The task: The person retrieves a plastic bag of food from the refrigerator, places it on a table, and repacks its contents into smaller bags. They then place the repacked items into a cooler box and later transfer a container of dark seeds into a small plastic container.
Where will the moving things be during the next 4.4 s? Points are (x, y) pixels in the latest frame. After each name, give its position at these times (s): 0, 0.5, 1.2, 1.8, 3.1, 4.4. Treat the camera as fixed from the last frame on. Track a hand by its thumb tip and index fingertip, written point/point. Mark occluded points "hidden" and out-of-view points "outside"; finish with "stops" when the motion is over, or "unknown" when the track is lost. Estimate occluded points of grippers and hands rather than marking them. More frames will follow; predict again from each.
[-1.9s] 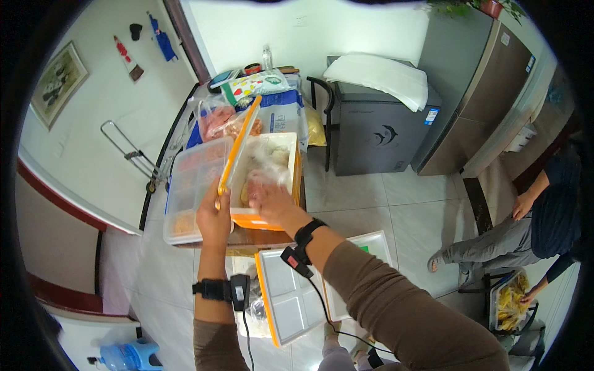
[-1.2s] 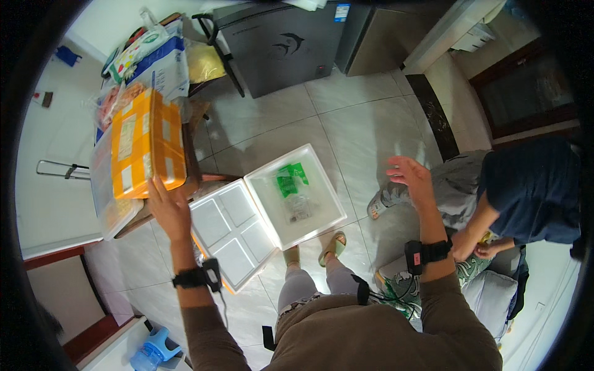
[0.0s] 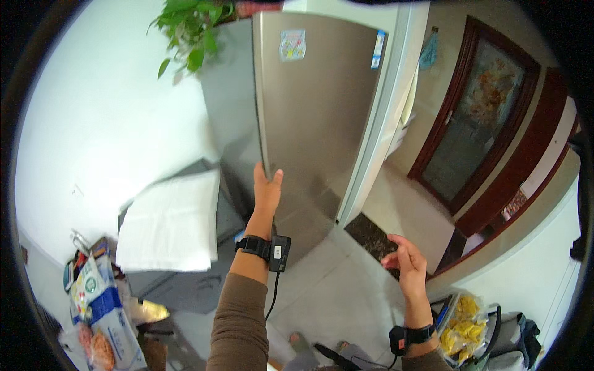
refrigerator door: (316, 121) (320, 113) (444, 126) (434, 138) (406, 112) (406, 112)
clear refrigerator drawer: hidden hidden (308, 145) (308, 145) (317, 160) (306, 142)
small clear plastic bag: hidden hidden hidden hidden (318, 152) (292, 180)
left hand: (279, 171)/(260, 161) (276, 159)/(268, 163) (351, 164)/(349, 157) (337, 209)/(336, 203) (314, 156)/(312, 156) (276, 188)/(272, 183)
right hand: (400, 246)/(391, 238) (389, 181)/(388, 165) (466, 179)/(463, 173) (479, 179)/(488, 174) (322, 177)/(313, 183) (340, 127)/(340, 124)

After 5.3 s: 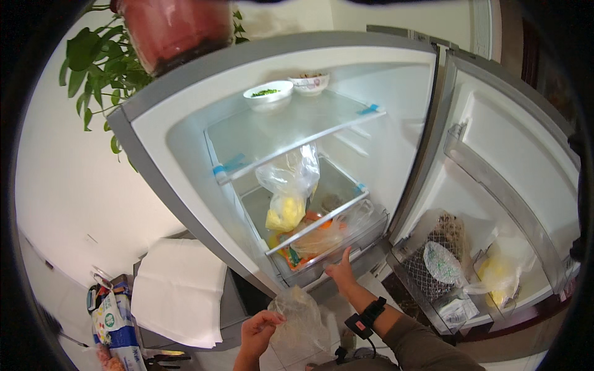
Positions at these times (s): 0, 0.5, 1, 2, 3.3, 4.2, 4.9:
refrigerator door: (492, 195) (492, 195) (506, 225) (461, 272) hidden hidden hidden
clear refrigerator drawer: (332, 241) (317, 231) (317, 231) (317, 231) hidden hidden hidden
small clear plastic bag: (299, 323) (302, 328) (313, 345) (276, 355) outside outside outside
left hand: (275, 328)/(277, 324) (276, 322)/(282, 314) (288, 331)/(292, 326) (254, 349)/(257, 345) unknown
right hand: (326, 264)/(349, 245) (395, 273)/(391, 264) (406, 317)/(410, 314) outside/(452, 359) outside outside outside

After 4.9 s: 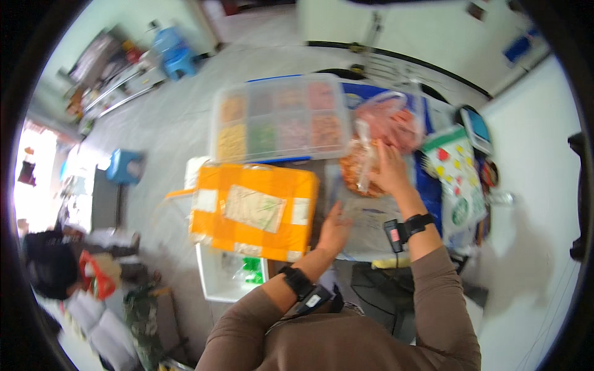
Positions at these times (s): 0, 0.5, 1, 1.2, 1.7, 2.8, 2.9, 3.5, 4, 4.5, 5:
small clear plastic bag: (367, 227) (381, 219) (381, 219) (381, 219) (381, 219) (381, 219) (381, 219) (391, 230) (337, 173) stops
large clear bag of diced orange food: (362, 169) (363, 161) (376, 170) (373, 178) (386, 170) (388, 182) (385, 190) (467, 187) (438, 274) (409, 267) (384, 223)
left hand: (350, 220)/(339, 203) (386, 178)/(384, 157) (349, 158)/(345, 155) (365, 160)/(361, 160) (364, 142)/(362, 137) (417, 160)/(412, 158) (418, 160)/(408, 157) (378, 228)/(380, 205) (401, 203)/(411, 202) (395, 272)/(415, 243) (362, 227)/(383, 219)
right hand: (372, 169)/(380, 144) (391, 172)/(393, 166) (429, 156)/(430, 156) (396, 163)/(398, 154) (437, 164)/(435, 161) (404, 159)/(395, 154) (399, 152)/(392, 147) (571, 167)/(555, 148) (534, 265)/(514, 271) (481, 167)/(465, 165) (417, 99)/(407, 102)

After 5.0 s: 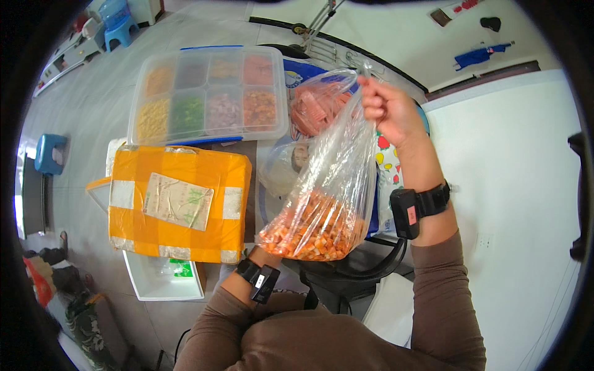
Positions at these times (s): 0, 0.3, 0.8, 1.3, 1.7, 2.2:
large clear bag of diced orange food: (320, 211) (319, 214) (315, 195) (316, 171) (320, 206) (305, 205)
left hand: (295, 215)/(317, 205) (305, 214)/(327, 207) (312, 207)/(323, 197) (310, 181)/(312, 165) (310, 210)/(322, 206) (298, 208)/(308, 198)
right hand: (373, 80)/(359, 81) (336, 128)/(332, 135) (352, 149)/(347, 158) (384, 123)/(372, 129) (353, 150)/(348, 158) (350, 172)/(348, 179)

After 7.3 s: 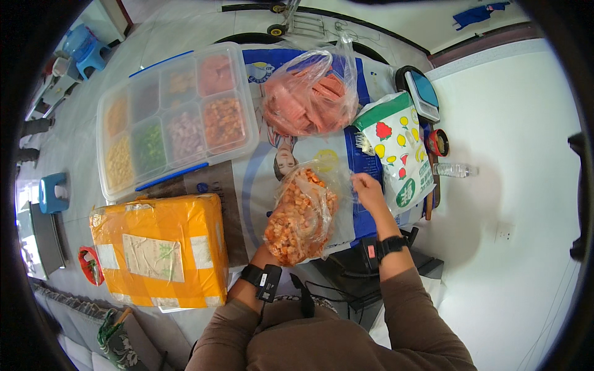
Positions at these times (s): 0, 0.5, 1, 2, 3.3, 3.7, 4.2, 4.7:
small clear plastic bag: (332, 184) (311, 185) stops
large clear bag of diced orange food: hidden (301, 219) (308, 224) (327, 225) (313, 226) (327, 238) (314, 239) (320, 248)
right hand: (356, 176)/(358, 173) (329, 197)/(330, 193) (335, 190)/(329, 193) (336, 188)/(336, 184) (365, 210)/(355, 209) (406, 249)/(396, 238) (346, 227)/(340, 212) (349, 255)/(340, 246)

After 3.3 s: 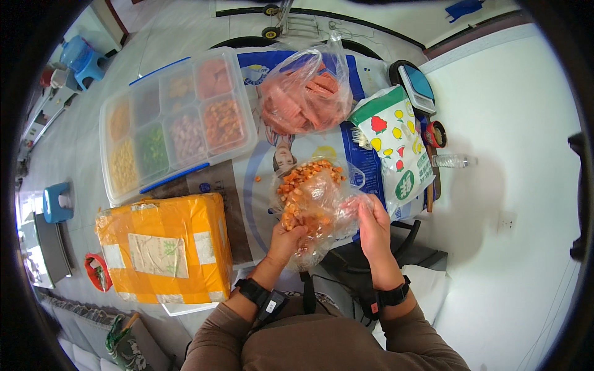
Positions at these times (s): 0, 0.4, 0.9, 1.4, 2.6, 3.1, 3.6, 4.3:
small clear plastic bag: (311, 178) (311, 178) (311, 178) (311, 178) (311, 178) (314, 186) (333, 227) (328, 211)
large clear bag of diced orange food: (314, 221) (327, 231) (313, 231) (319, 240) (395, 188) stops
left hand: (305, 227)/(308, 217) (302, 225)/(292, 200) (304, 257)/(309, 245) (316, 266)/(328, 260) (265, 184)/(264, 176) (273, 188)/(269, 187) (293, 186)/(291, 186) (291, 140)/(293, 142)
right hand: (362, 201)/(353, 201) (403, 236)/(392, 226) (344, 218)/(337, 203) (347, 245)/(339, 237) (347, 205)/(346, 201) (361, 174)/(354, 175) (393, 205)/(383, 206) (402, 182)/(389, 171)

